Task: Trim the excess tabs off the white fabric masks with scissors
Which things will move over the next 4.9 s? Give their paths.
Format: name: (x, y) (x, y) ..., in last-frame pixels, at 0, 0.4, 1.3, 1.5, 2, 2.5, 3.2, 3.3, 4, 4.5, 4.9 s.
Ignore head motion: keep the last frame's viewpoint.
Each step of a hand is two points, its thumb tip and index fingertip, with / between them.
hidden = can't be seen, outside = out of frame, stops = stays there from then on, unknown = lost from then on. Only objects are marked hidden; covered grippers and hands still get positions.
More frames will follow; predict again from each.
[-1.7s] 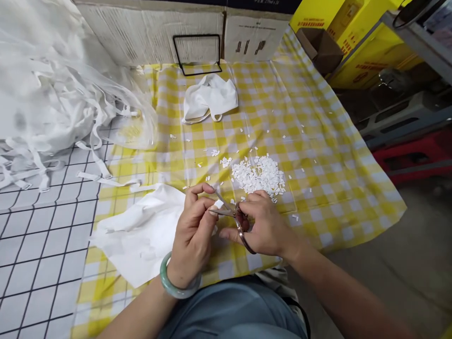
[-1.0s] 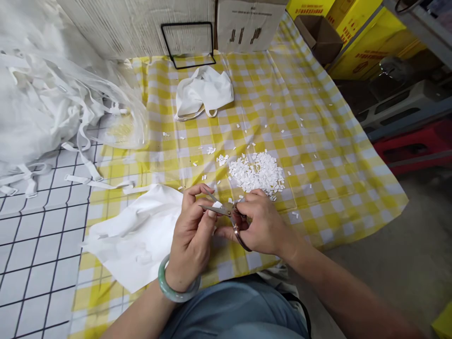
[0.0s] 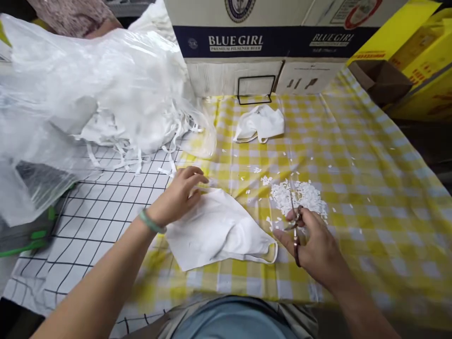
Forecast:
copper-handled scissors: (295, 224) (212, 191) (229, 224) (230, 233) (257, 236) (254, 236) (265, 236) (266, 236) (232, 275) (302, 55) (272, 150)
white fabric mask: (215, 229) (203, 232) (199, 241) (186, 234) (189, 238) (190, 236) (196, 236) (197, 235) (203, 251) (269, 76) (260, 118)
left hand: (202, 193)/(210, 190) (194, 191)/(194, 195) (199, 251)/(214, 260) (211, 227)/(224, 243) (238, 221)/(245, 239) (240, 224)/(247, 243) (253, 225)/(262, 240) (254, 224)/(263, 240) (187, 259)/(195, 237) (258, 88)/(268, 62) (188, 119)/(183, 112)
right hand: (276, 230)/(290, 222) (205, 201)/(211, 189) (202, 238)/(211, 234) (207, 242)/(216, 239) (237, 251)/(264, 247) (237, 250)/(263, 247) (256, 237)/(277, 253) (258, 236)/(278, 253) (230, 285)/(231, 247) (282, 82)/(298, 66) (257, 148)/(270, 138)

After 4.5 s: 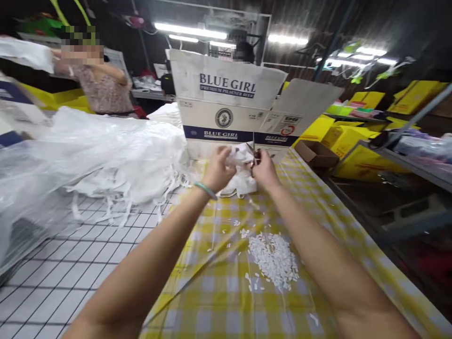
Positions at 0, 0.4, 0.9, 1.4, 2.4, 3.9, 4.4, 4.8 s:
copper-handled scissors: (254, 155) (245, 206) (206, 239) (189, 257) (209, 268) (251, 322) (210, 259) (241, 269)
white fabric mask: (240, 157) (239, 179) stops
white fabric mask: hidden hidden (129, 231) (152, 253) (169, 282) (192, 300) (178, 306) (201, 319)
white fabric mask: hidden hidden hidden (158, 218) (131, 271) (141, 294) stops
left hand: (231, 172)/(236, 160) (182, 180)/(178, 174) (99, 261)/(90, 279) (171, 202)/(171, 195) (153, 272)/(161, 262) (147, 251)/(152, 247) (129, 298)/(143, 299) outside
right hand: (246, 167)/(254, 159) (234, 205)/(243, 197) (201, 248)/(205, 235) (180, 271)/(188, 255) (189, 280)/(205, 264) (244, 323)/(248, 311) (190, 263)/(196, 257) (218, 281)/(224, 281)

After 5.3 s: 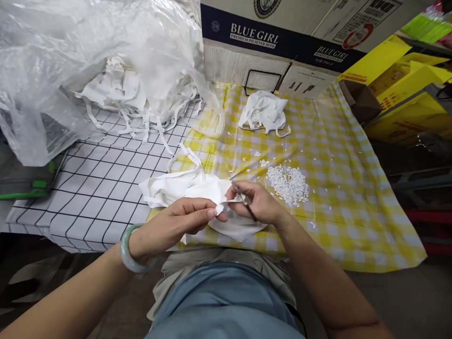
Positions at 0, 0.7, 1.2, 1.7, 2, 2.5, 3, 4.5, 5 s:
copper-handled scissors: (244, 200) (248, 190) (281, 183) (272, 199) (281, 200) (280, 195) (278, 199) (293, 195) (272, 198)
white fabric mask: (234, 215) (238, 219) (267, 211) (264, 207) (276, 204) (272, 205) (275, 202) (274, 202) (236, 209)
left hand: (218, 212)/(218, 227) (245, 186)/(251, 200) (274, 183)/(281, 196) (270, 173)/(276, 186) (277, 181)/(284, 191) (278, 176)/(285, 189) (275, 179)/(276, 193) (282, 183)/(282, 196) (193, 184)/(201, 183)
right hand: (231, 207)/(231, 202) (231, 197)/(235, 200) (267, 184)/(259, 187) (257, 195)/(259, 200) (270, 204)/(281, 201) (262, 191)/(267, 196) (267, 204)/(283, 206) (279, 199)/(293, 206) (255, 205)/(261, 195)

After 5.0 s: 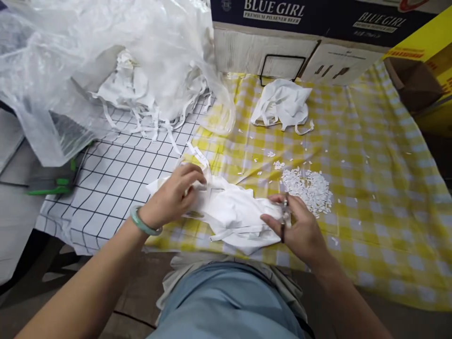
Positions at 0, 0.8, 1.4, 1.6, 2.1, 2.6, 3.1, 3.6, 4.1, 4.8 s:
copper-handled scissors: (285, 209) (264, 201) (260, 208) (254, 222) (231, 192) (280, 205) (285, 221) (288, 211) (287, 211) (291, 214)
white fabric mask: (242, 218) (239, 211) (241, 211) (238, 214) (232, 207) (243, 210) (246, 228) (235, 210) (233, 206) (235, 206)
left hand: (197, 188)/(206, 187) (201, 214)/(205, 217) (213, 230)/(233, 255) (218, 237)/(223, 251) (188, 246)/(214, 256) (232, 231)/(240, 240) (260, 196)/(266, 211) (277, 193)/(280, 209) (278, 195)/(282, 209) (288, 196)/(294, 210)
right hand: (265, 215)/(272, 204) (251, 206)/(250, 193) (232, 208)/(244, 202) (237, 235)/(242, 220) (219, 203)/(217, 199) (250, 199)/(262, 202) (257, 222)/(262, 214) (269, 219)/(292, 223) (271, 217)/(293, 223) (279, 212)/(298, 227)

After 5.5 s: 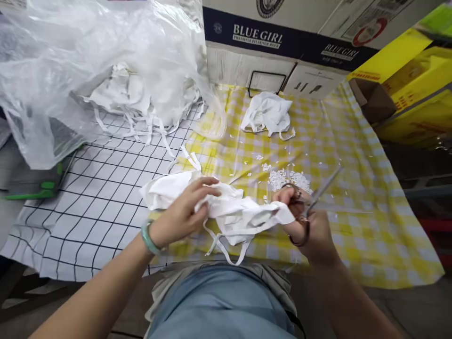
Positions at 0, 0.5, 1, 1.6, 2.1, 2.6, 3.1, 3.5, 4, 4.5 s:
copper-handled scissors: (308, 205) (337, 106) (363, 18) (232, 187) (262, 168) (196, 236) (221, 200) (247, 198) (263, 206) (270, 209)
white fabric mask: (247, 216) (397, 156) (288, 89) (269, 111) stops
white fabric mask: (169, 188) (169, 188) (169, 188) (205, 195) (201, 187) (203, 192) (183, 191) (192, 186) (206, 188) (213, 188)
left hand: (208, 200)/(223, 192) (325, 170)/(319, 165) (236, 110)/(243, 100) (200, 182)/(209, 177) (106, 172)/(113, 172) (178, 245)/(178, 239) (181, 227)/(200, 229) (223, 210)/(231, 223) (249, 190)/(255, 204) (259, 193)/(262, 207)

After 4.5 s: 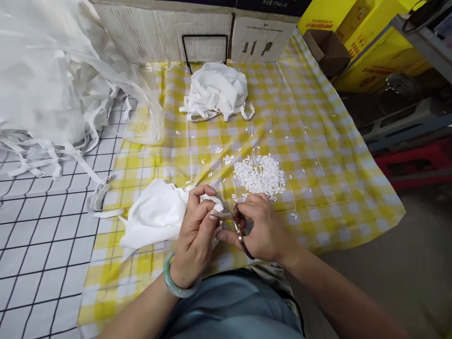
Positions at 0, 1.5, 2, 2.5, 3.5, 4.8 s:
copper-handled scissors: (235, 218) (263, 198) (137, 256) (172, 218) (175, 211) (216, 219)
white fabric mask: (159, 216) (160, 224) (147, 229) (56, 295) (81, 294) (190, 224)
left hand: (213, 209)/(223, 223) (185, 247)/(189, 247) (107, 264)/(107, 274) (122, 284)/(148, 283) (120, 271)/(143, 272) (190, 216)/(201, 230)
right hand: (214, 237)/(242, 229) (241, 206)/(254, 193) (146, 261)/(140, 253) (136, 238)/(147, 229) (134, 239)/(158, 227) (198, 239)/(226, 229)

